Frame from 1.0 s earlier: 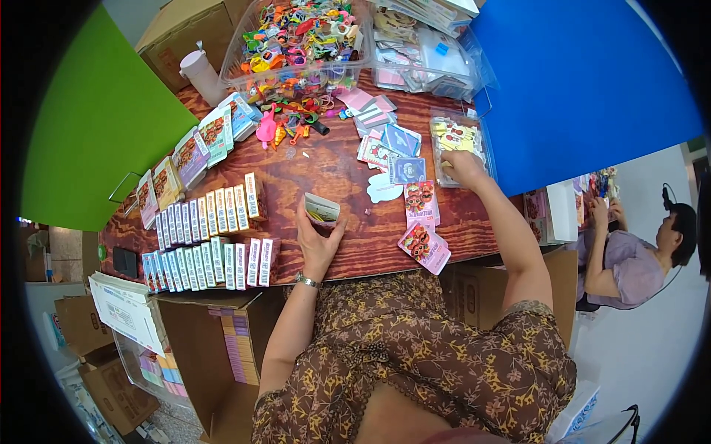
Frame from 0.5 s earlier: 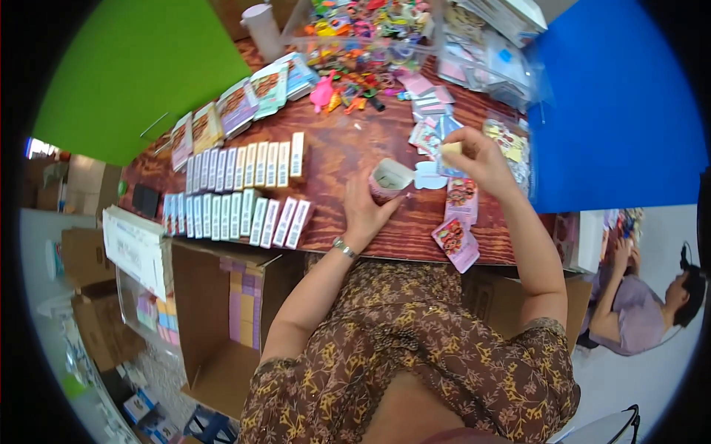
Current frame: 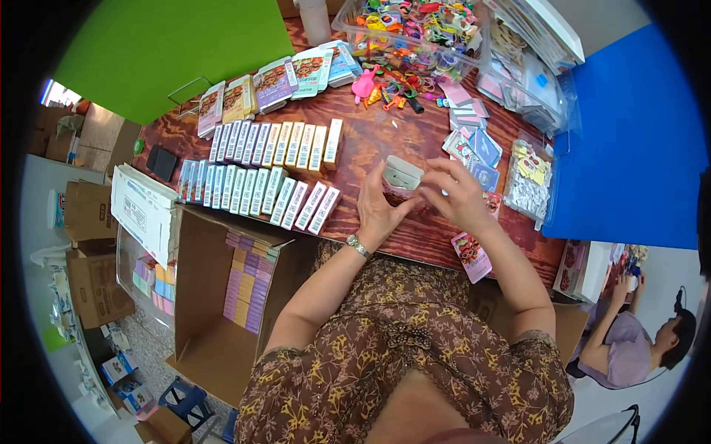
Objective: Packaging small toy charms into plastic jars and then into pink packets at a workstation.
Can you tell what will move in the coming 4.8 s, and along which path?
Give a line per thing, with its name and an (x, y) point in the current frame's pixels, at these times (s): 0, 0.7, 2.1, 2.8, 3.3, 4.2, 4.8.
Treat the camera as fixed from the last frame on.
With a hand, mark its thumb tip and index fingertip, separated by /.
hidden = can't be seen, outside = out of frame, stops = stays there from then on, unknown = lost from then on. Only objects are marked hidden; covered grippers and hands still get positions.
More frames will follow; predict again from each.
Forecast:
pink packet box: (401, 181) (403, 199) (398, 199) (394, 207) (397, 199) (337, 195) (336, 212)
pink packet box: (491, 204) (491, 204) (491, 204) (491, 204) (491, 204) (482, 215) (418, 220)
left hand: (415, 201)/(381, 162) (392, 210)/(391, 194) (393, 206)/(392, 194) (395, 214)/(394, 205) (393, 207)/(395, 196) (361, 206)/(358, 184) (436, 236)/(419, 176)
right hand: (423, 192)/(422, 174) (415, 196)/(408, 184) (417, 206)/(412, 192) (417, 221)/(409, 208) (411, 209)/(403, 194) (482, 209)/(484, 182) (421, 197)/(407, 195)

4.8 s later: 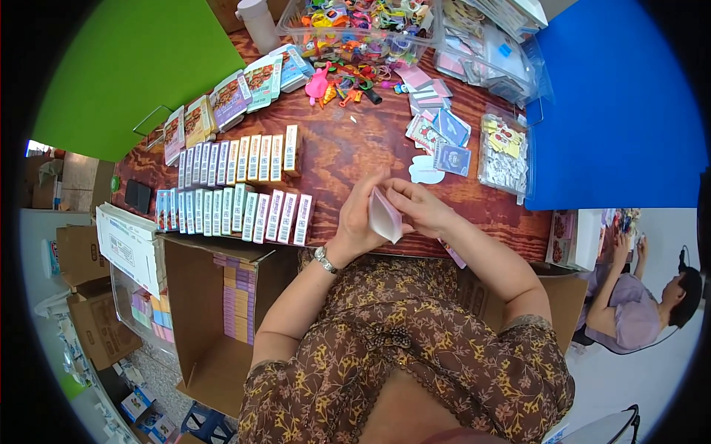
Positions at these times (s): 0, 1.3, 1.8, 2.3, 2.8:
pink packet box: (384, 215) (370, 190) (366, 188) (364, 181) (362, 181)
blue picture card: (452, 159) (396, 156) (374, 187) hidden hidden
black toy charm keyring: (371, 95) (371, 95) (371, 95) (375, 93) (372, 125)
left hand: (408, 228)/(378, 169) (394, 207)/(357, 177) (387, 202)/(351, 167) stops
right hand: (386, 191)/(374, 190) (425, 159)/(427, 139) (399, 184)/(393, 173) (380, 101)/(380, 91) (385, 122)/(379, 120)

